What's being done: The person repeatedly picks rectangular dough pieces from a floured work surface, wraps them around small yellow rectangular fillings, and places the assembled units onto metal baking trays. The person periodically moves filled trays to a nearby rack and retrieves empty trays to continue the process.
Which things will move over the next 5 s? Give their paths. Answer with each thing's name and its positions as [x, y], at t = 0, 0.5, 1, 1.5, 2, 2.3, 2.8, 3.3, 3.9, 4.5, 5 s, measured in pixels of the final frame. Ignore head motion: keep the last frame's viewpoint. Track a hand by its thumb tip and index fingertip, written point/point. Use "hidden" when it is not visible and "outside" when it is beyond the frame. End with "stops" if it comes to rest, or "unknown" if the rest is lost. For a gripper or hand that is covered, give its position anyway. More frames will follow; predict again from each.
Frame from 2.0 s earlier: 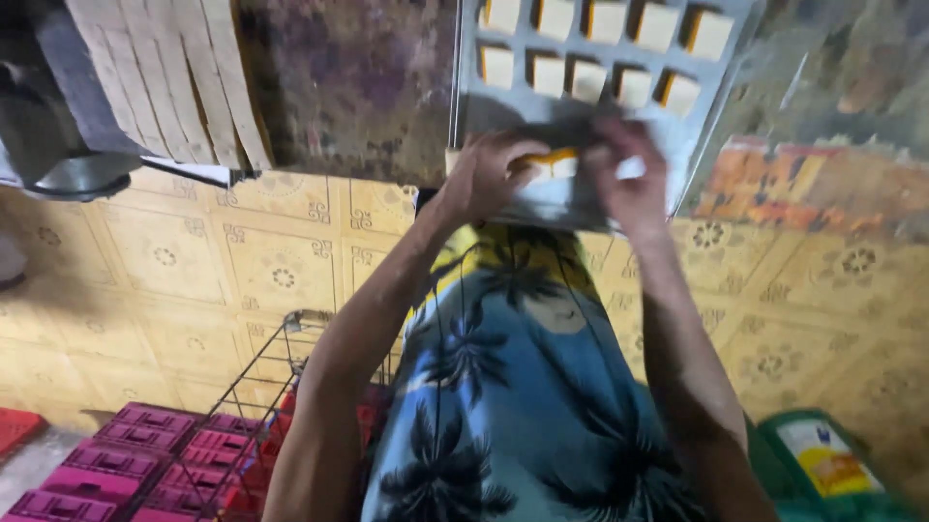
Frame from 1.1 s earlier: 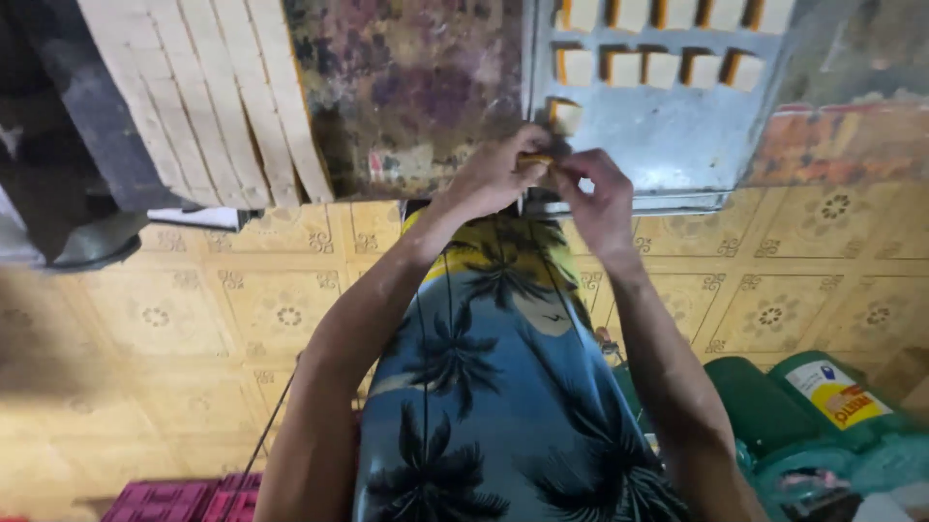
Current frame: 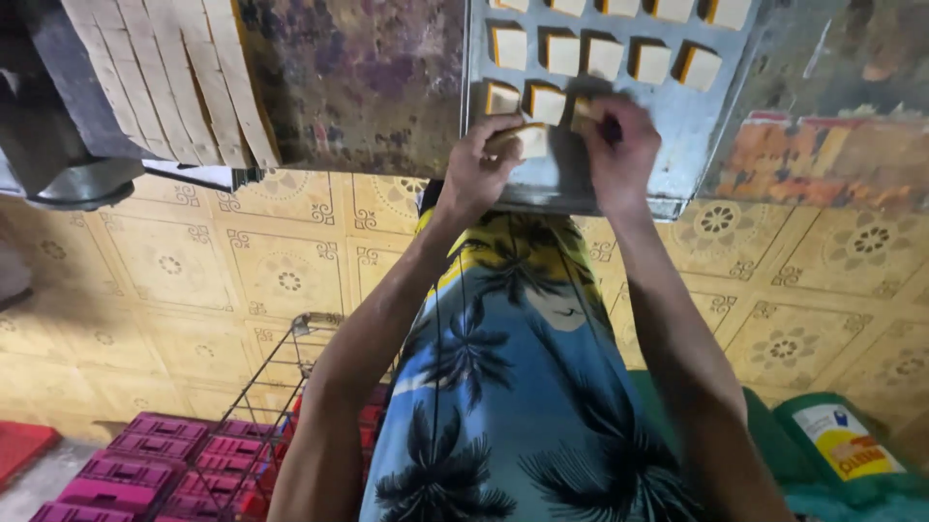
short filled dough strip: [523, 139] [560, 128] [700, 105] hidden hidden hidden hidden hidden hidden hidden hidden
dough strip with yellow filling: hidden hidden hidden hidden outside outside outside outside [368, 101] [461, 163] [486, 174]
left hand: [525, 137]/[524, 113] [577, 135]/[570, 114] [623, 135]/[635, 102] [327, 54]/[328, 29] outside outside outside outside outside [453, 174]/[446, 151] [465, 192]/[467, 171]
right hand: [582, 111]/[597, 94] [635, 118]/[642, 110] [706, 99]/[721, 85] [495, 17]/[488, 2] outside outside outside outside [269, 62]/[279, 47] [465, 189]/[461, 174] [488, 185]/[492, 160]

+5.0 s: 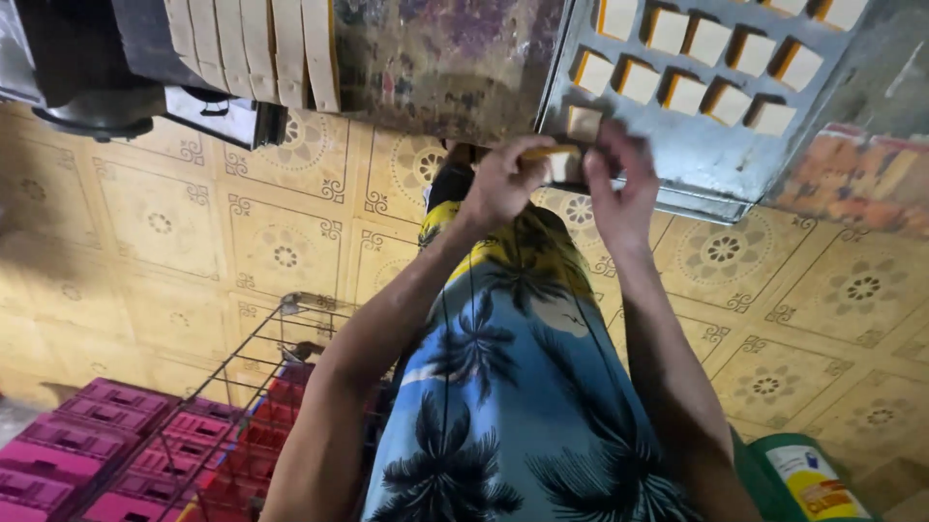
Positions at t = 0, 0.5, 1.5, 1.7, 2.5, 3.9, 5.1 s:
metal baking tray filled with dough squares: [697, 80] [697, 80] [697, 80] [697, 80] [697, 80] [686, 50] [490, 169]
dough strip with yellow filling: [552, 161] [578, 164] hidden hidden hidden hidden hidden
dough strip with yellow filling: [316, 29] [316, 29] outside outside [531, 105] hidden hidden
left hand: [550, 166]/[557, 143] [589, 163]/[593, 139] outside outside [513, 92]/[518, 59] [556, 135]/[562, 103] [530, 357]/[540, 342]
right hand: [586, 156]/[600, 128] [639, 140]/[653, 118] outside outside [531, 102]/[542, 68] [784, 184]/[801, 162] [664, 186]/[675, 168]

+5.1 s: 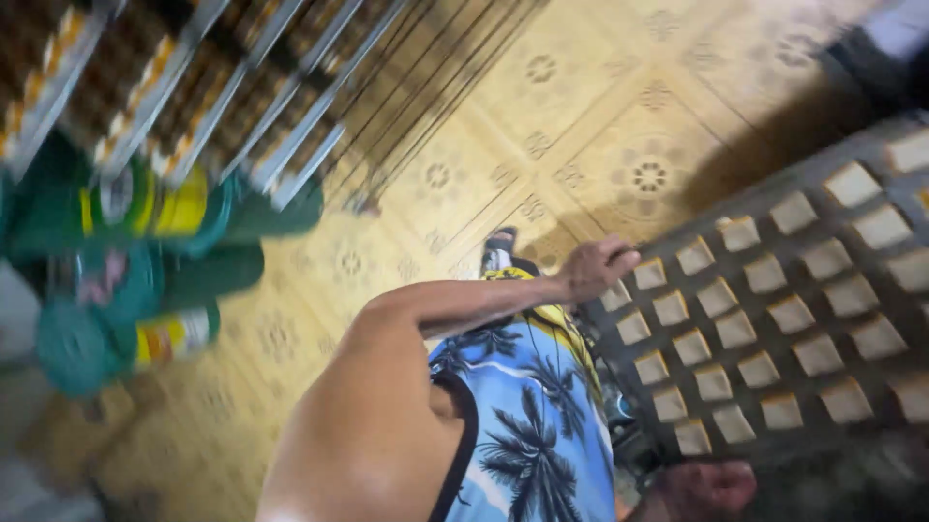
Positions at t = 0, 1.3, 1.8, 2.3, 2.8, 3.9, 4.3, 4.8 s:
metal baking tray filled with dough squares: [777, 312] [440, 90] [426, 62] [425, 51] [420, 56] hidden hidden hidden
left hand: [632, 252]/[625, 261] [399, 135]/[396, 133] [381, 99]/[385, 103] [387, 103]/[375, 107] [380, 99]/[374, 97] [447, 233]/[447, 224] [690, 230]/[686, 223] outside
right hand: [750, 465]/[728, 462] [487, 60]/[489, 55] [463, 8]/[463, 4] [460, 13]/[470, 11] [453, 15]/[452, 14] [607, 324]/[613, 318] [795, 347]/[796, 338] outside

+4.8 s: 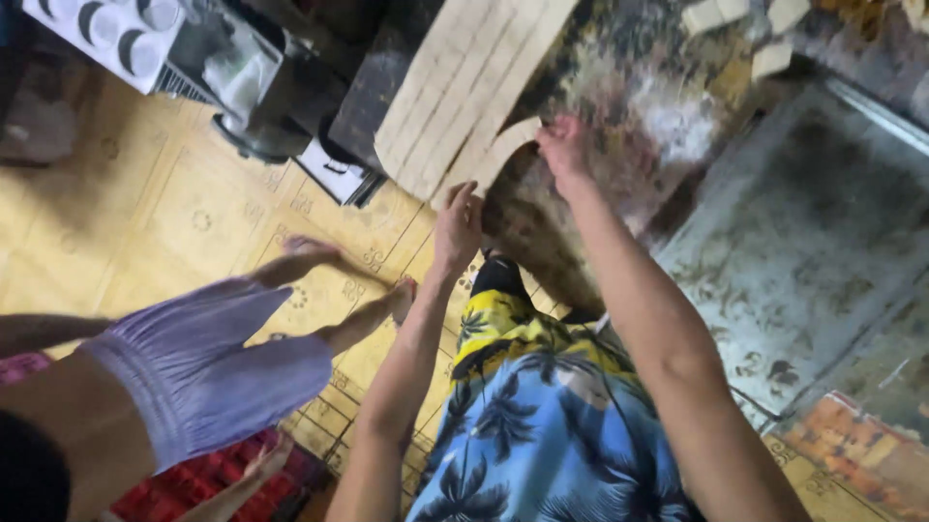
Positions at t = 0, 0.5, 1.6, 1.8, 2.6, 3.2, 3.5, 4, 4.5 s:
long curved filled dough strip: [501, 149] [571, 174] [887, 126] [861, 135] [928, 170] outside outside outside outside
left hand: [475, 204]/[475, 180] [550, 203]/[548, 186] [812, 143]/[814, 140] [804, 154]/[807, 134] [834, 175]/[816, 179] [876, 198]/[877, 188] [865, 203]/[870, 187] [907, 219]/[916, 203] [868, 221]/[875, 204]
right hand: [536, 129]/[555, 119] [593, 195]/[607, 176] [835, 149]/[853, 129] [878, 149]/[896, 141] [875, 196]/[890, 183] [916, 205]/outside [926, 196]/outside [928, 223]/outside outside

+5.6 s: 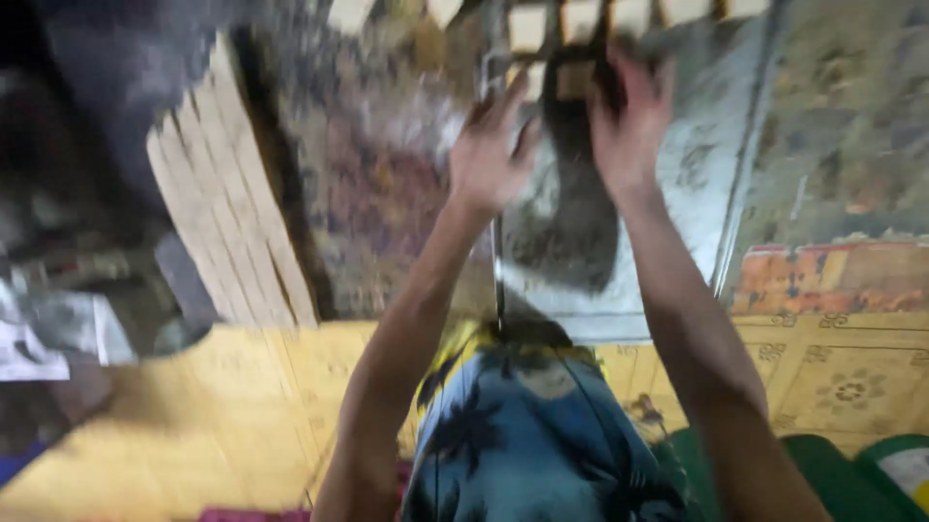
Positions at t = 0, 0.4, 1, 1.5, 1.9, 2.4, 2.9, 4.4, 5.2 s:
stained metal baking tray: [624, 167] [621, 156] [520, 161] stops
small dough end scrap: [221, 55] [221, 55] [221, 55] [184, 62] outside outside hidden hidden hidden
dough strip with yellow filling: hidden hidden hidden hidden hidden [187, 157] [232, 191] [488, 139] hidden
left hand: [530, 113]/[522, 68] [488, 205]/[477, 173] [347, 205]/[327, 173] [187, 132]/[165, 98] [142, 119]/[122, 88] [129, 125]/[122, 100] [227, 192]/[232, 186] [483, 135]/[476, 117] [487, 168]/[484, 138]
right hand: [600, 81]/[613, 46] [739, 192]/[744, 168] [573, 194]/[572, 181] [183, 76]/[166, 58] [225, 4]/outside [186, 173]/[190, 139] [247, 205]/[233, 188] [502, 142]/[494, 125] unknown

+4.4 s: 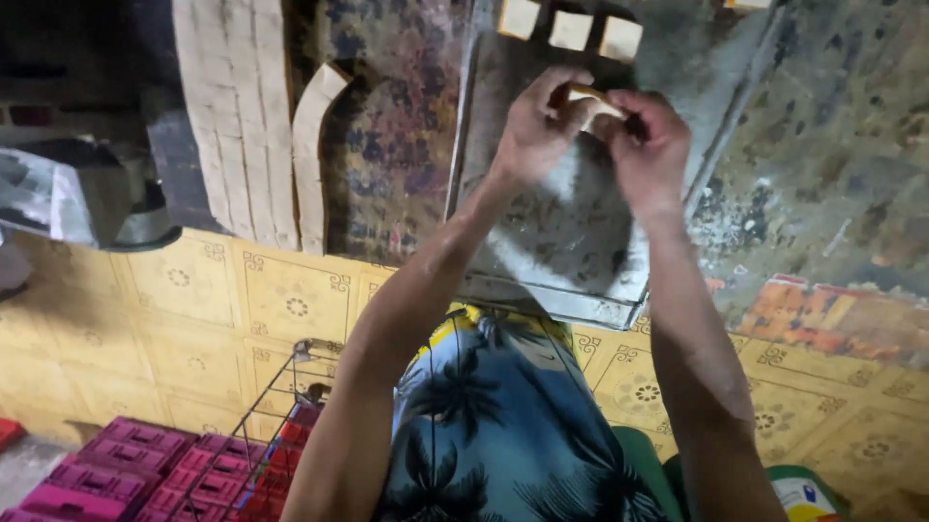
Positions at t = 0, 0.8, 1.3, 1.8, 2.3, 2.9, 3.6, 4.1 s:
dough strip with yellow filling: [316, 104] [316, 104] [294, 106] [325, 178] [370, 205] [431, 156] [452, 131] [555, 119]
left hand: [583, 101]/[581, 80] [585, 136]/[591, 102] [286, 160]/[254, 119] [306, 183]/[304, 166] [332, 177]/[320, 148] [434, 155]/[434, 142] [461, 124]/[466, 115] [525, 122]/[520, 92]

